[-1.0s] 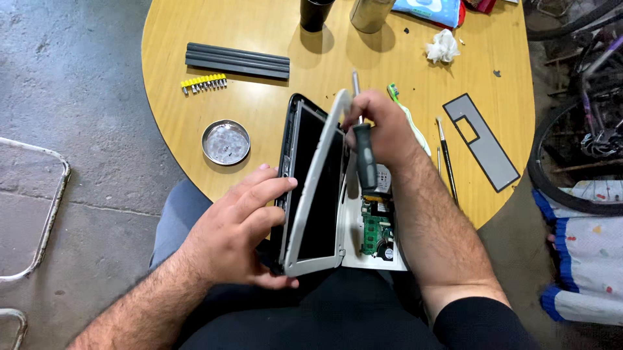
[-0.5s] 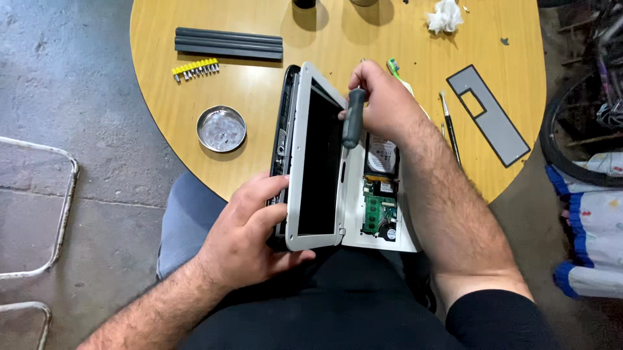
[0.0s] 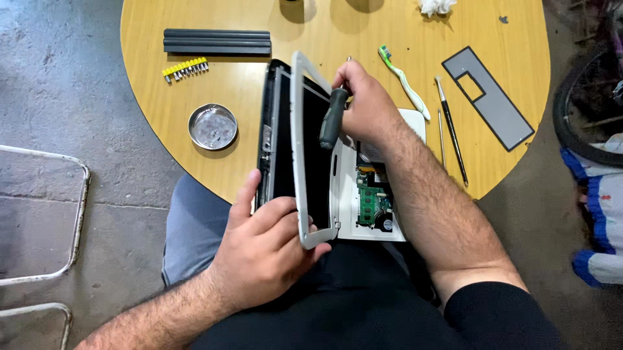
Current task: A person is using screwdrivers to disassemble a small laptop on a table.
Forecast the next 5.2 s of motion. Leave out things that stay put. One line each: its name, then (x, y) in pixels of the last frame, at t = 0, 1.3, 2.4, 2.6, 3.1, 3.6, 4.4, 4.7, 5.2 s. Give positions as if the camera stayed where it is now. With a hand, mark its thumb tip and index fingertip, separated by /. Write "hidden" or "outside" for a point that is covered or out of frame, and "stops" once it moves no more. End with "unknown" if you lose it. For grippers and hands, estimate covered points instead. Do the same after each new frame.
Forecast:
dark green-handled screwdriver: (335, 112) (357, 242) (347, 254) (349, 254) (343, 253) (342, 245) (364, 245) (364, 240) (394, 227)
white screen bezel frame: (299, 151) (296, 150) (286, 148) (286, 149) (286, 149) (286, 146) (277, 145) (280, 146) (284, 148)
left hand: (329, 246)/(310, 232) (323, 245)/(301, 242) (297, 224)/(284, 204) (297, 223)/(282, 201) (298, 225)/(285, 195) (299, 224)/(288, 197) (308, 231)/(294, 205) (311, 231)/(301, 214) (316, 229)/(303, 214)
right hand: (340, 110)/(338, 91) (325, 255)/(351, 228) (325, 233)/(332, 237) (331, 228)/(336, 235) (322, 230)/(328, 229) (314, 238)/(328, 232) (332, 237)/(351, 227) (329, 240)/(349, 227) (350, 203)/(354, 196)

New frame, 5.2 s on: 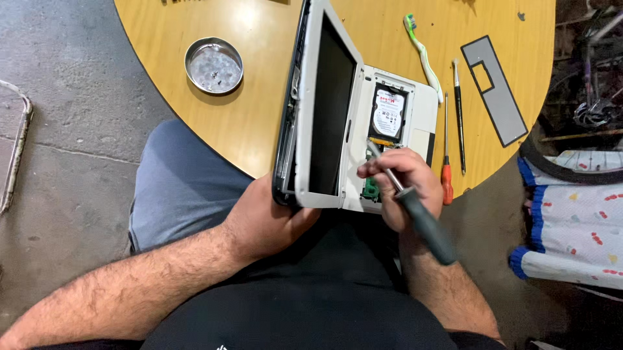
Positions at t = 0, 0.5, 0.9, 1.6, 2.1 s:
dark green-handled screwdriver: (411, 202) (365, 208) (363, 212) (352, 206) (341, 183)
white screen bezel frame: (307, 102) (266, 95) (289, 95) (286, 101) (300, 99)
left hand: (333, 196)/(314, 179) (300, 210)/(300, 204) (317, 203)/(315, 193) (316, 203)/(313, 196) (305, 186)/(309, 167)
right hand: (368, 173)/(371, 167) (327, 208)/(359, 176) (321, 214)/(345, 183) (314, 218)/(320, 185) (330, 223)/(330, 196)

